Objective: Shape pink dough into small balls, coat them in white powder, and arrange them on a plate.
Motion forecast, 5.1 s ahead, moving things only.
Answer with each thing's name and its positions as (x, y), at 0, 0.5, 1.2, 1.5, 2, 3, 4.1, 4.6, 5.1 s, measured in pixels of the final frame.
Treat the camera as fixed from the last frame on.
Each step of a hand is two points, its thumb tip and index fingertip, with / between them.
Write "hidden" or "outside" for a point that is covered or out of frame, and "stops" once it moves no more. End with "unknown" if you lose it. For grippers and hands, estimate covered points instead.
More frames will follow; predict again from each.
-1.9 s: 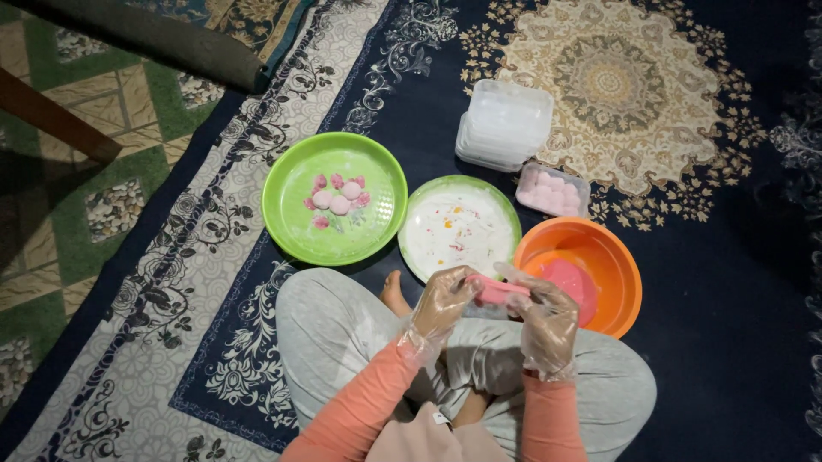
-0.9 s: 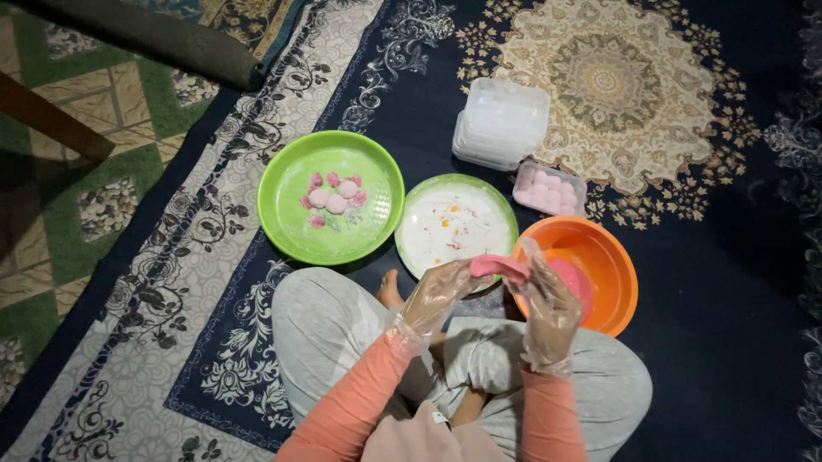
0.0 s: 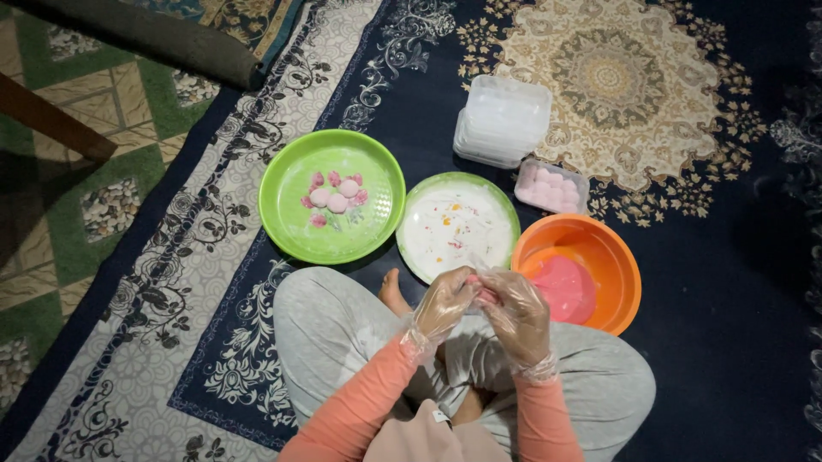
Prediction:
small piece of pink dough: (482, 287) (486, 283) (490, 269) (493, 264) (481, 289) (490, 284) (490, 280) (481, 289) (493, 287)
left hand: (477, 283)/(480, 289) (468, 275)/(471, 287) (464, 277)/(462, 282) (480, 287)/(477, 279) (485, 278)/(486, 278) (453, 270)/(455, 279) (494, 292)/(493, 280) (479, 273)/(483, 289) (464, 270)/(468, 284)
right hand: (471, 300)/(478, 277) (505, 283)/(513, 273) (512, 277)/(524, 258) (504, 283)/(527, 254) (472, 297)/(474, 269) (522, 288)/(530, 279) (486, 287)/(513, 257) (476, 299)/(480, 279) (510, 290)/(518, 279)

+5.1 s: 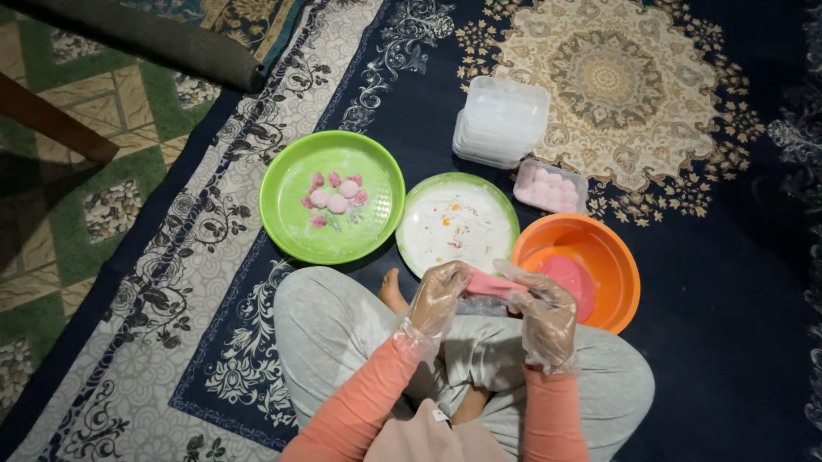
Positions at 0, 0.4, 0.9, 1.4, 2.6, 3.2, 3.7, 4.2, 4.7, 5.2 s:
small piece of pink dough: (492, 285) (492, 282) (492, 265) (483, 286) (483, 286) (487, 290) (488, 288) (477, 276) (485, 280) (461, 260)
left hand: (464, 268)/(467, 282) (445, 276)/(448, 284) (481, 271)/(486, 266) (479, 273)/(487, 281) (480, 274)/(484, 296) (493, 288)/(485, 281) (500, 309)/(505, 267) (485, 280)/(495, 265) (498, 286)/(500, 268) (471, 267)/(470, 256)
right hand: (509, 288)/(517, 277) (526, 284)/(527, 274) (510, 282)/(530, 258) (475, 297)/(490, 268) (479, 300)/(490, 275) (494, 290)/(494, 284) (494, 276)/(489, 293) (484, 293)/(497, 284) (495, 284)/(498, 278) (491, 286)/(506, 278)

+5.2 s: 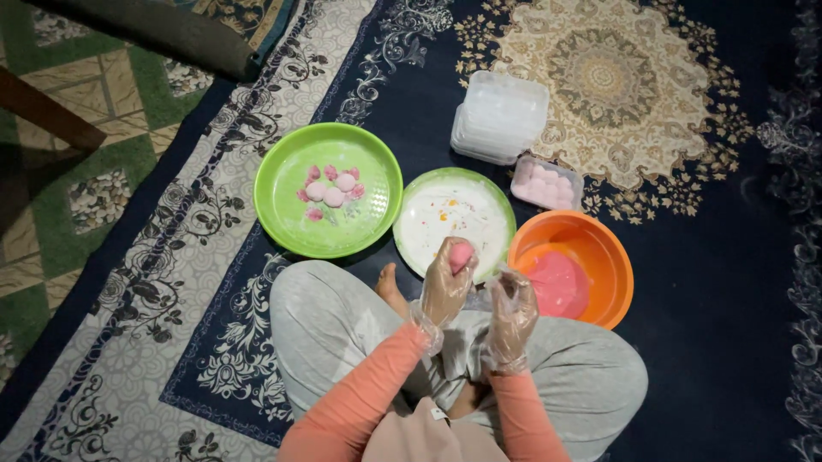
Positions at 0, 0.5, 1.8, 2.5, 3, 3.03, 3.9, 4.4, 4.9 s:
small piece of pink dough: (461, 254) (486, 280) (478, 274) (459, 272) (474, 253) (473, 253) (459, 260) (468, 262) (469, 262)
left hand: (471, 262)/(470, 250) (495, 298)/(496, 266) (468, 271)/(477, 263) (458, 273)/(457, 266) (398, 244)/(398, 239) (399, 242)/(400, 237) (410, 245)/(409, 241) stops
right hand: (491, 281)/(505, 273) (498, 274)/(492, 275) (483, 273)/(476, 277) (488, 275)/(475, 261) (471, 253)/(472, 243) (468, 254)/(469, 243) (468, 248)/(468, 243) (468, 257)/(476, 254) (465, 259)/(465, 264)

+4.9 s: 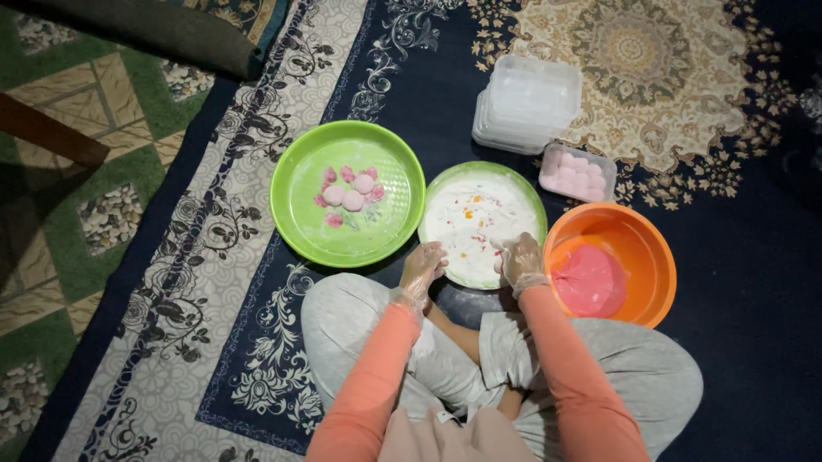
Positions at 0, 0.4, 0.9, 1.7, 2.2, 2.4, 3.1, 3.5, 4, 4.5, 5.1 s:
small piece of pink dough: (501, 262) (492, 268) (490, 267) (494, 261) (496, 268) (497, 269) (498, 242) (491, 251) hidden hidden hidden
left hand: (445, 251)/(439, 246) (443, 250)/(440, 246) (442, 250)/(439, 246) (444, 252)/(439, 247) (444, 253)/(439, 247) (444, 253)/(438, 248) (487, 244)/(496, 234) (495, 250)/(498, 246) (466, 216)/(490, 224) (506, 227)/(483, 206) (497, 231)/(514, 234)
right hand: (497, 259)/(497, 264) (489, 260)/(493, 261) (486, 269)/(487, 259) (499, 255)/(495, 248) (494, 265)/(495, 264) (490, 275)/(504, 265) (505, 236)/(501, 232) (502, 241)/(501, 226) (487, 255)/(473, 226) (488, 234)/(475, 204) (483, 250)/(460, 222)

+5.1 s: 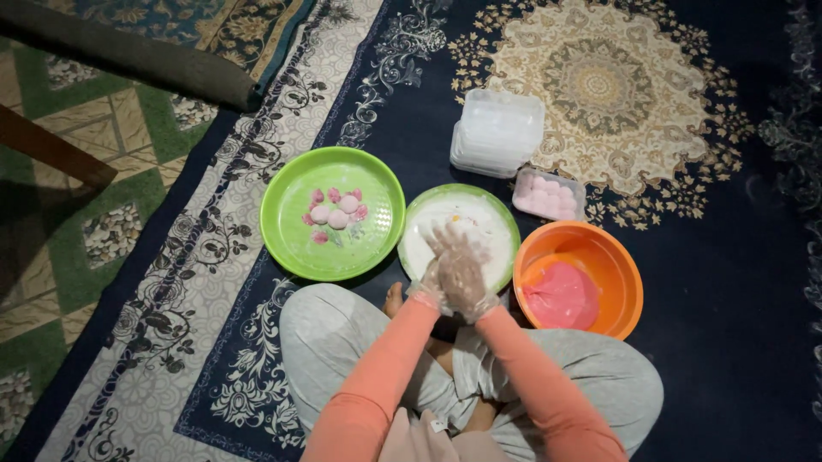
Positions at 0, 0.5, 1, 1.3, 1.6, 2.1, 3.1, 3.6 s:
small piece of pink dough: hidden hidden (456, 271) hidden hidden hidden (360, 235) (362, 233)
left hand: (463, 245)/(479, 248) (471, 236)/(461, 229) (453, 246)/(473, 246) (459, 238)/(454, 234) (440, 238)/(461, 237) (470, 237)/(442, 223) (376, 234)/(373, 240) (362, 229)/(367, 233)
right hand: (446, 260)/(425, 235) (451, 257)/(439, 233) (458, 253)/(446, 227) (439, 252)/(423, 226) (443, 265)/(440, 238) (438, 261)/(427, 228) (519, 243)/(509, 232) (557, 254)/(553, 224)

